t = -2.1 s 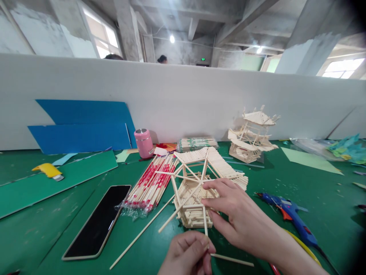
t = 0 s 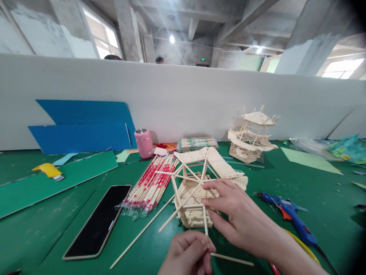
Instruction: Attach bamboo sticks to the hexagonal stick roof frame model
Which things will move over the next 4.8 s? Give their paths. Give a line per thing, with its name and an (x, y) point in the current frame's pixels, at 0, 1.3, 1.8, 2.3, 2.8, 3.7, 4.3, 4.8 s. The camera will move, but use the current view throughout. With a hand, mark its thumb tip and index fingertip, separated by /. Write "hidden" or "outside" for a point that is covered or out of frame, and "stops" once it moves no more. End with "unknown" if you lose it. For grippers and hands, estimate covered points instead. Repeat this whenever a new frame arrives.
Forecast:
left hand: (210, 236)/(214, 252) (210, 237)/(214, 253) (209, 235)/(213, 254) (206, 229)/(216, 247) (204, 227)/(216, 245) (206, 230)/(215, 247) stops
right hand: (213, 210)/(207, 217) (214, 210)/(201, 212) (214, 210)/(202, 212) (214, 211)/(200, 211) (214, 211)/(203, 213) stops

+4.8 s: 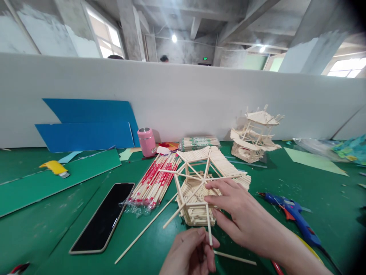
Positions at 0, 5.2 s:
long bamboo stick: (235, 257) (227, 256)
right hand: (216, 209)/(208, 212) (242, 267)/(234, 255)

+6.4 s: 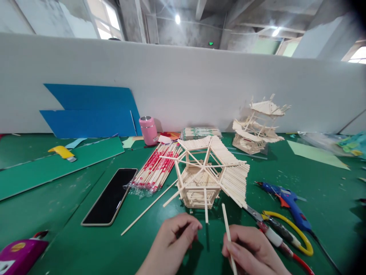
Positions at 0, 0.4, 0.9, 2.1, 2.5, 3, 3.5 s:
long bamboo stick: hidden (228, 233) (224, 227) (221, 226) (218, 225) stops
left hand: (201, 223)/(204, 238) (193, 210)/(199, 224) (200, 203)/(208, 210) (197, 193)/(211, 198) (202, 195)/(212, 205) (204, 198)/(213, 206) (205, 197)/(216, 206)

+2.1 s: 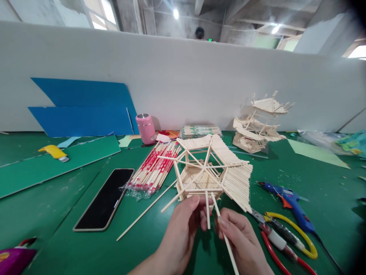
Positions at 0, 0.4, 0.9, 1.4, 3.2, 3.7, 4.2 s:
long bamboo stick: (224, 233) (222, 233) (220, 232) (219, 232) (216, 233) (214, 235) (213, 235)
left hand: (199, 197)/(213, 202) (204, 199)/(215, 210) (206, 202)/(215, 211) (207, 201)/(219, 210) unknown
right hand: (220, 218)/(225, 241) (217, 218)/(221, 239) (216, 218)/(220, 238) (215, 217)/(219, 238) (211, 217)/(216, 236) (212, 212)/(217, 232) (212, 211)/(216, 231)

